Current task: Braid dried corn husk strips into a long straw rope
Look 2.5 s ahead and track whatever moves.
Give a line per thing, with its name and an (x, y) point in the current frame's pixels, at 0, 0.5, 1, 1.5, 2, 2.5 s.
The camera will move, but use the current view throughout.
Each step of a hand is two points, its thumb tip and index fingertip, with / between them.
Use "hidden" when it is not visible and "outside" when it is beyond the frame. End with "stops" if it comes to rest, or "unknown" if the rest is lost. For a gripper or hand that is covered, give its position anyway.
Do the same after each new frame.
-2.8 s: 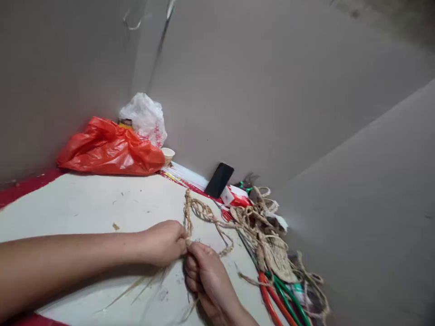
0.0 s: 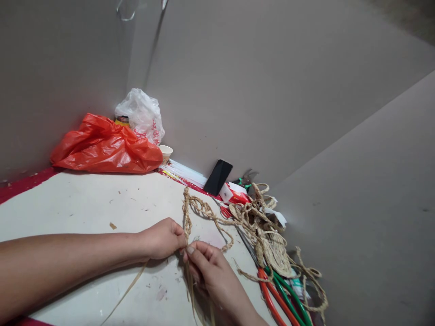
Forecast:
left hand: (190, 243)/(183, 253) (193, 244)/(190, 250) (194, 245)/(187, 252) (187, 254)/(187, 266) (187, 247)/(191, 250) (188, 244)/(184, 259)
right hand: (185, 244)/(186, 261) (179, 271)/(187, 297) (188, 238)/(188, 255) (187, 241)/(196, 266) (187, 243)/(190, 259) (186, 247)/(185, 262)

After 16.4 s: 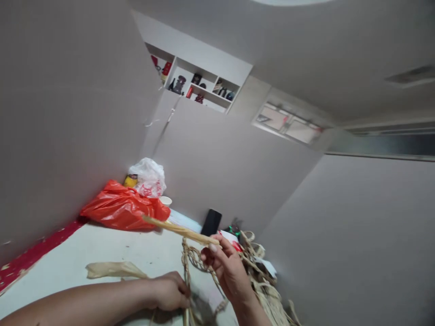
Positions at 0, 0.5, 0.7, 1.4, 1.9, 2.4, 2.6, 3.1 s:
braided corn husk rope: (186, 270) (193, 270) (191, 268) (188, 262) stops
wide dried corn husk: (182, 232) outside outside outside outside outside outside outside
left hand: (190, 307)/(185, 309) (198, 301)/(187, 313) (195, 294)/(189, 306) (193, 281)/(187, 289) (196, 278)/(187, 286) (196, 277)/(187, 286) (195, 278)/(187, 288) (192, 282)/(186, 290)
right hand: (210, 244)/(209, 242) (199, 301)/(192, 301) (191, 306)/(188, 307) (189, 305)/(186, 309) (201, 294)/(202, 297) (207, 296)/(207, 297) (187, 316)/(193, 318) (184, 306)/(186, 320)

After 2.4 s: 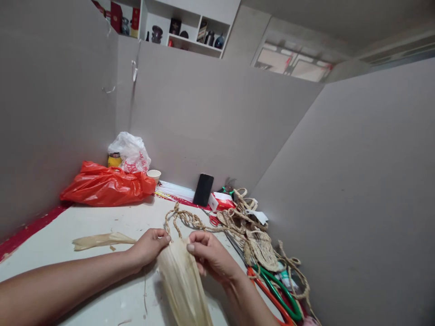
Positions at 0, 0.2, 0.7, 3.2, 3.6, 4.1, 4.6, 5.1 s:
braided corn husk rope: (171, 223) (171, 226) (169, 224) hidden (172, 230) (175, 229) stops
wide dried corn husk: (184, 285) (171, 300) (160, 300) (101, 232) stops
right hand: (182, 249)/(185, 250) (166, 269)/(173, 269) (163, 261)/(165, 271) (147, 198)/(144, 210) (185, 244)/(190, 248) (177, 249)/(184, 255) (180, 251)/(188, 263) (183, 252)/(187, 263)

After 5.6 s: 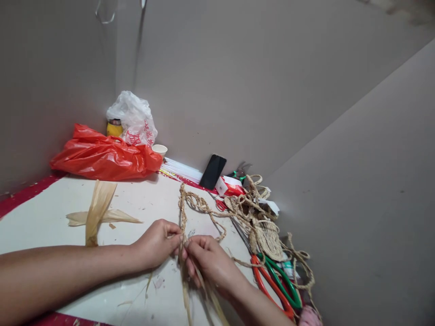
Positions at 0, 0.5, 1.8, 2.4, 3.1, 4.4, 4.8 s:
narrow corn husk strip: (186, 288) (179, 297) (161, 287) (140, 293) (130, 291) (123, 296) (126, 296)
left hand: (183, 239)/(183, 253) (191, 237)/(182, 250) (183, 236)/(180, 238) (180, 240)/(183, 241) (181, 235)/(186, 238) (184, 246)/(178, 255) (189, 250)/(181, 254)
right hand: (183, 242)/(183, 258) (176, 237)/(171, 256) (181, 239)/(183, 255) (180, 239)/(176, 255) (183, 241)/(184, 252) (182, 257)/(183, 279) (173, 274)/(180, 297)

